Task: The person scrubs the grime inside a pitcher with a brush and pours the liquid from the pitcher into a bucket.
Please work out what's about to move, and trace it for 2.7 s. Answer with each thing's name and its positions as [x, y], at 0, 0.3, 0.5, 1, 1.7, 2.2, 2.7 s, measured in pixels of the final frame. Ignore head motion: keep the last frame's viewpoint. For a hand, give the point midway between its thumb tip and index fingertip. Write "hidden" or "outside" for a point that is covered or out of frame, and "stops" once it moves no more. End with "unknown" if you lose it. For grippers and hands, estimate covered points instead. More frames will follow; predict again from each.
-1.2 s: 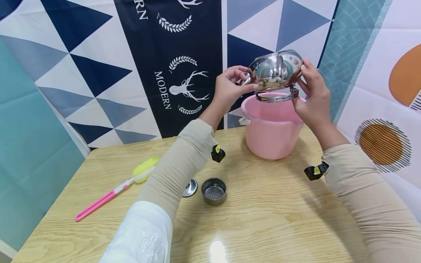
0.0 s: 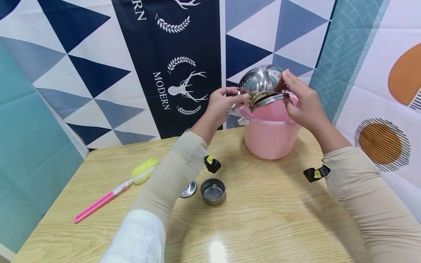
stainless steel teapot-style pitcher: [263, 86] [254, 91] [246, 94] [225, 113] [217, 146] [216, 153] [214, 158]
left hand: [250, 95] [243, 99] [236, 102] [215, 118] [204, 141] [205, 150] [201, 153]
right hand: [291, 85] [282, 85] [272, 87] [243, 100] [229, 124] [231, 136] [230, 143]

